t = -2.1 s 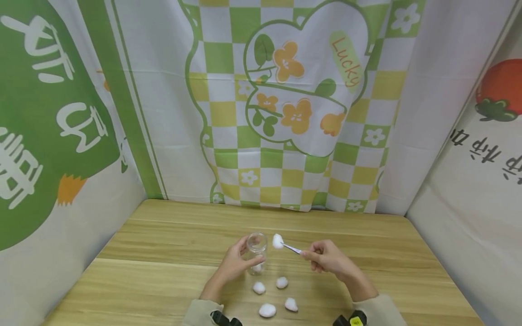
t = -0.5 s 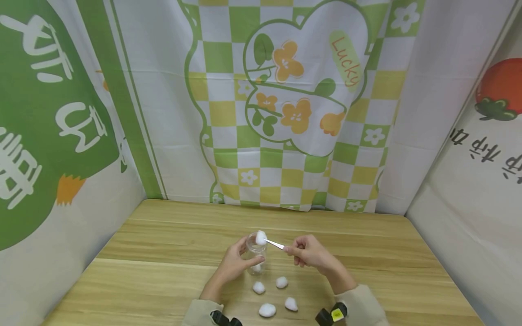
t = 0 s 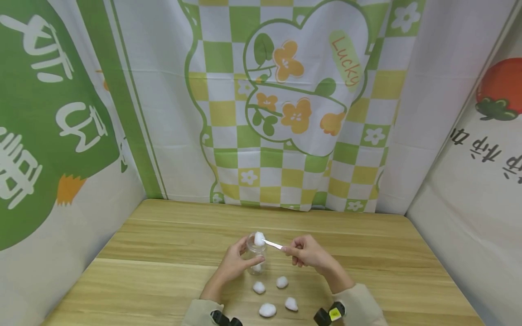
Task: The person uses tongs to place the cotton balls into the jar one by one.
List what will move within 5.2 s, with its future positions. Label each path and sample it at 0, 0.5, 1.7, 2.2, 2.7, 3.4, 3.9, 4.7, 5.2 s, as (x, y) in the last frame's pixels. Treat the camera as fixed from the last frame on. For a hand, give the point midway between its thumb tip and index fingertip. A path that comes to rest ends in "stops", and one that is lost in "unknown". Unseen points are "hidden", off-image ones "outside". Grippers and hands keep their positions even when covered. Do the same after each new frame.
metal tweezers: (281, 247) (282, 248) (302, 254) (307, 258) (310, 267) (309, 283) (309, 286) stops
white cotton ball: (259, 238) (259, 255) stops
right hand: (278, 251) (279, 252) (293, 255) (297, 259) (300, 268) (301, 282) (301, 287) (303, 293) (300, 292)

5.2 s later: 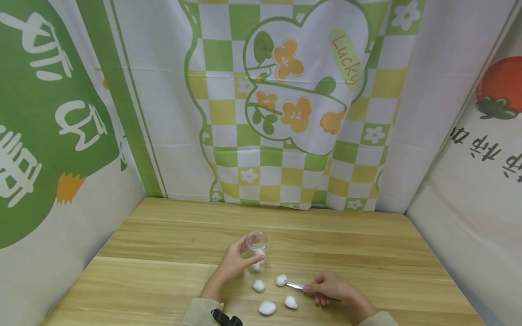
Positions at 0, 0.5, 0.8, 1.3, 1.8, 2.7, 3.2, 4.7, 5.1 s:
metal tweezers: (307, 288) (304, 287) (302, 284) (298, 284) (297, 283) (299, 278) (300, 274) (296, 255) (295, 250)
white cotton ball: (281, 280) (280, 278) (279, 277) (275, 278) (274, 277) (275, 270) (276, 266) (273, 246) (271, 241)
right hand: (300, 291) (297, 289) (295, 286) (290, 285) (290, 283) (291, 278) (293, 276) (293, 259) (291, 254)

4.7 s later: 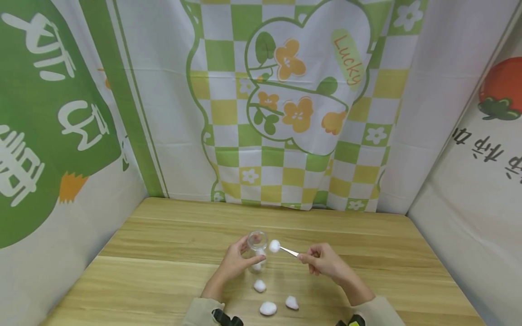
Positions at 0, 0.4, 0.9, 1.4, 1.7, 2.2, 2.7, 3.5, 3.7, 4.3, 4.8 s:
metal tweezers: (298, 255) (296, 251) (292, 246) (287, 243) (284, 241) (281, 242) (279, 244) (282, 245) (283, 247) (289, 251) (292, 258)
white cotton ball: (274, 246) (272, 242) (269, 237) (264, 235) (261, 233) (259, 234) hidden hidden hidden hidden hidden
right hand: (294, 259) (292, 255) (288, 250) (283, 246) (280, 245) (278, 246) (276, 247) (279, 249) (280, 251) (285, 254) (287, 260)

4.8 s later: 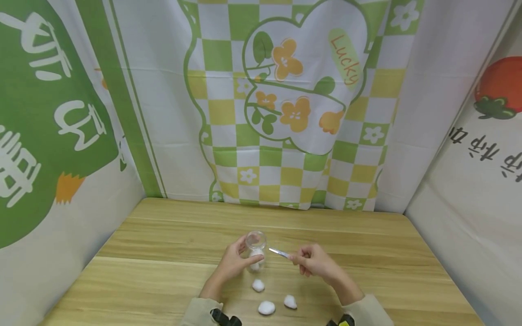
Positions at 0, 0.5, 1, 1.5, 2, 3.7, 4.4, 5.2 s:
metal tweezers: (290, 257) (291, 263) (290, 268) (288, 273) (288, 278) (282, 290) (281, 287) (287, 281)
white cotton ball: (259, 285) (259, 285) (259, 285) (259, 285) (259, 285) (258, 285) (258, 283) (265, 274)
right hand: (285, 259) (286, 265) (284, 270) (283, 275) (283, 281) (278, 290) (277, 287) (283, 281)

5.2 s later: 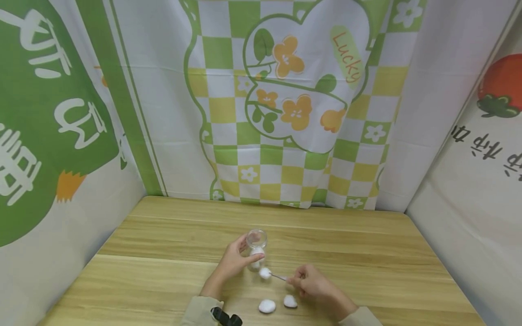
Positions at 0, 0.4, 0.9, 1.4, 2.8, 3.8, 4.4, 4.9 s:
metal tweezers: (288, 280) (292, 276) (294, 273) (297, 264) (295, 248) (286, 243) (281, 243) (280, 244)
white cotton ball: (265, 273) (268, 268) (270, 263) (273, 255) (272, 237) (263, 233) (258, 234) hidden
right hand: (283, 280) (286, 277) (288, 274) (292, 267) (292, 253) (282, 247) (278, 247) (276, 248)

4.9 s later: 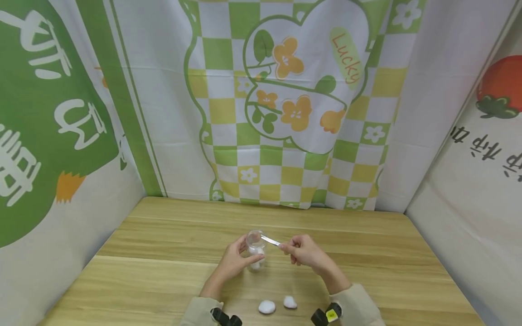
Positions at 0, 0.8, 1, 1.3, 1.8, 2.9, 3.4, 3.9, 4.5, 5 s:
metal tweezers: (280, 244) (284, 248) (286, 250) (289, 253) (294, 260) (304, 283) (310, 292) (315, 300) (317, 309) (317, 304)
right hand: (275, 248) (280, 251) (282, 253) (284, 256) (289, 261) (299, 284) (305, 292) (308, 298) (311, 308) (313, 305)

